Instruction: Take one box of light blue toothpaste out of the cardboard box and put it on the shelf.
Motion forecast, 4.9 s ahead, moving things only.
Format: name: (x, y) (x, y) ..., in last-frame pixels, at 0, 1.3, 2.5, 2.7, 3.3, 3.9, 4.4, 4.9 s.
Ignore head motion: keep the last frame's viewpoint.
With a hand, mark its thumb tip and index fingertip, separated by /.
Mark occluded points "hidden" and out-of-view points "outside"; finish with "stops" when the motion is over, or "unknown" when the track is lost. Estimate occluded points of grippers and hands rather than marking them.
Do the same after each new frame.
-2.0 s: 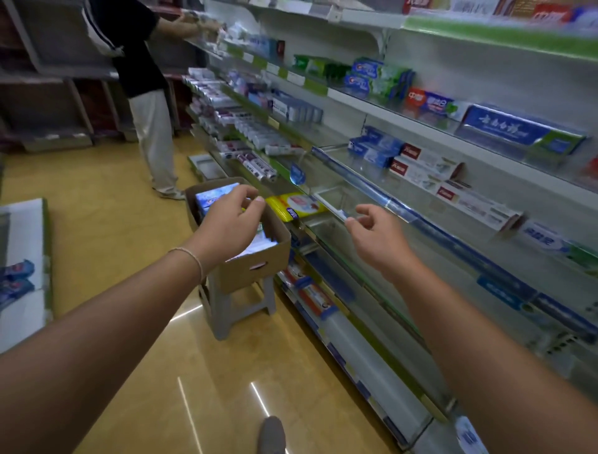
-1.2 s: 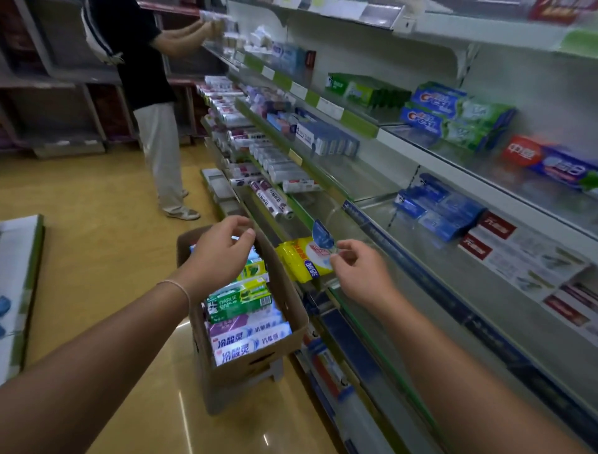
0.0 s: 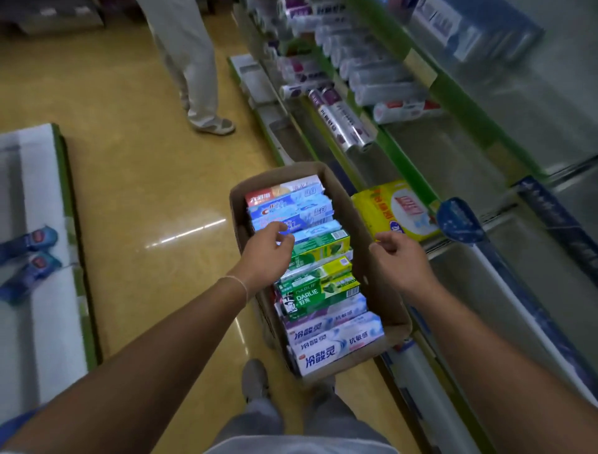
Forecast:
light blue toothpaste box: (338, 344) (342, 343) (375, 303) (392, 320) (570, 439) hidden hidden hidden
left hand: (291, 231)/(286, 225) (321, 336)/(309, 342) (318, 288)/(305, 292) (314, 301)/(314, 302) (415, 339)/(433, 345) unknown
right hand: (371, 246)/(373, 239) (371, 320)/(367, 319) (424, 278)/(425, 268) (460, 291)/(453, 286) outside unknown

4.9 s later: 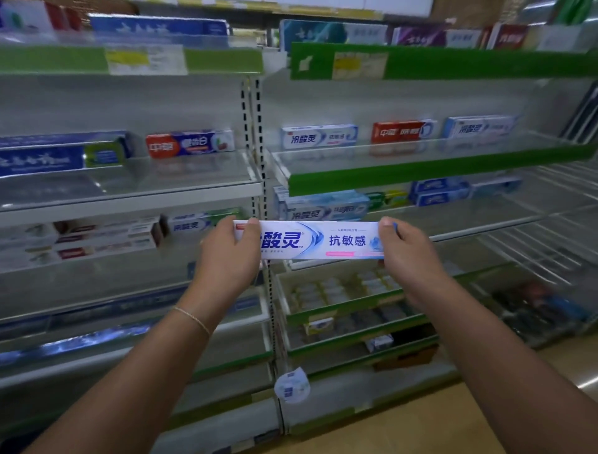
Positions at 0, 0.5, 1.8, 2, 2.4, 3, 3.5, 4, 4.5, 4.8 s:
light blue toothpaste box: (313, 240) (335, 146) (340, 111) (353, 112) (390, 110) (465, 105) (515, 99) (518, 102) stops
left hand: (251, 214)/(252, 234) (289, 128)/(286, 144) (296, 101)/(282, 101) (309, 100)/(292, 97) (350, 101)/(338, 94) (427, 94)/(409, 87) (472, 98)/(470, 103) (479, 101)/(477, 104) (454, 98)/(438, 88) (432, 99)/(422, 94)
right hand: (384, 216)/(374, 241) (391, 128)/(388, 158) (362, 111)/(359, 108) (375, 112)/(373, 106) (414, 117)/(411, 106) (485, 108)/(483, 98) (522, 105)/(518, 94) (521, 108)/(518, 101) (511, 99)/(502, 95) (464, 104)/(454, 94)

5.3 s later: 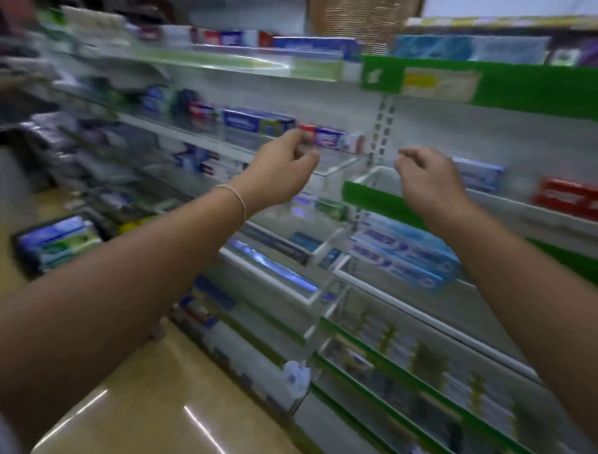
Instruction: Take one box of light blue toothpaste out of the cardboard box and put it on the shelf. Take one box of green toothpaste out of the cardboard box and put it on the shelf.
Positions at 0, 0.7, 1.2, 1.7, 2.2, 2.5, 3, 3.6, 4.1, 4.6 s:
green Darlie toothpaste box: hidden (83, 276) (83, 276) (83, 276) (83, 276) (83, 276) (83, 274) (83, 248) (93, 185) (100, 145)
left hand: (316, 150)/(314, 144) outside outside outside (12, 241)/(12, 245) (28, 254)/(31, 258) (55, 273)/(59, 275) (47, 243)/(45, 247) (52, 177)/(59, 178) (62, 135)/(71, 142)
right hand: (395, 155)/(392, 152) (99, 210)/(101, 207) (72, 207)/(72, 204) (93, 213)/(91, 213) (87, 231)/(88, 232) (90, 243)/(94, 245) (100, 259)/(98, 262) (99, 233)/(103, 232) (113, 181)/(119, 182) (120, 141)/(127, 138)

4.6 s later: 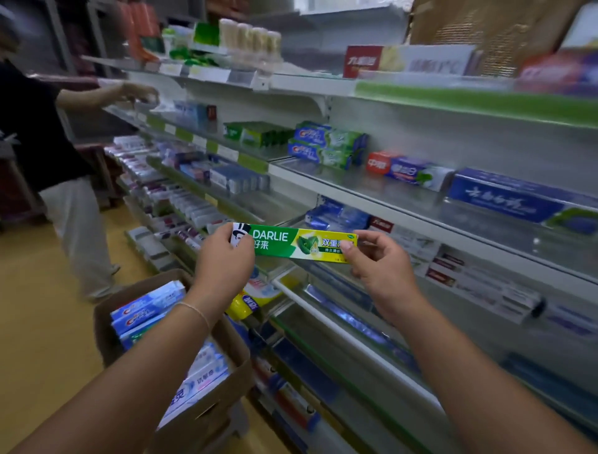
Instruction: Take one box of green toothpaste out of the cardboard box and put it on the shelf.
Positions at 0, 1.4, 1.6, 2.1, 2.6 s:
green Darlie toothpaste box: (294, 243) outside outside outside hidden
left hand: (248, 234)/(252, 239) (575, 266)/(576, 265) outside outside unknown
right hand: (342, 246)/(348, 237) outside outside unknown

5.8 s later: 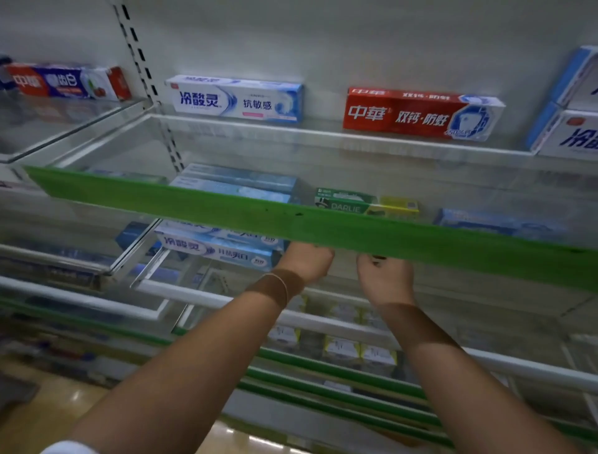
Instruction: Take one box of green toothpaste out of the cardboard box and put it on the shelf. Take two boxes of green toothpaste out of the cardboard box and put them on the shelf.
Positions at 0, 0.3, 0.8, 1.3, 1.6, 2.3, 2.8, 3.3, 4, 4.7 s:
left hand: (331, 254)/(333, 253) (288, 266)/(296, 266) outside outside outside outside outside outside outside outside
right hand: (366, 257)/(364, 266) (321, 259)/(320, 251) (118, 292)/(107, 294) outside outside outside outside outside outside outside

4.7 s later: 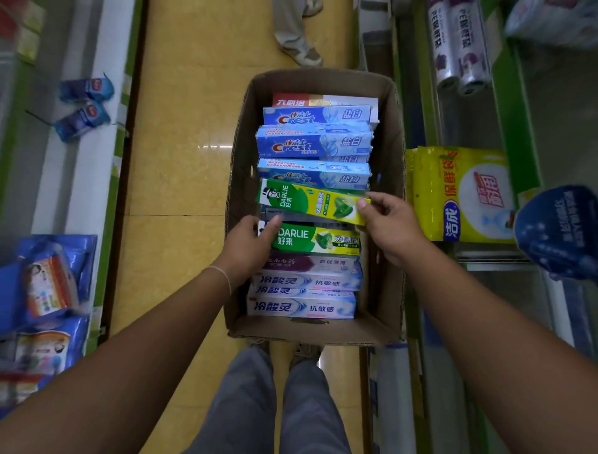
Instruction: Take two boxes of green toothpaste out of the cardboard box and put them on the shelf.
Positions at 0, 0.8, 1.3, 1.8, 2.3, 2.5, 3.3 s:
green Darlie toothpaste box: (309, 240) (336, 262) (320, 428) outside hidden hidden hidden
green Darlie toothpaste box: (313, 201) (382, 208) outside hidden hidden hidden hidden
left hand: (278, 214)/(267, 226) (261, 208)/(269, 228) (184, 345)/(221, 339) outside unknown
right hand: (355, 204)/(361, 198) (489, 234)/(483, 219) outside unknown

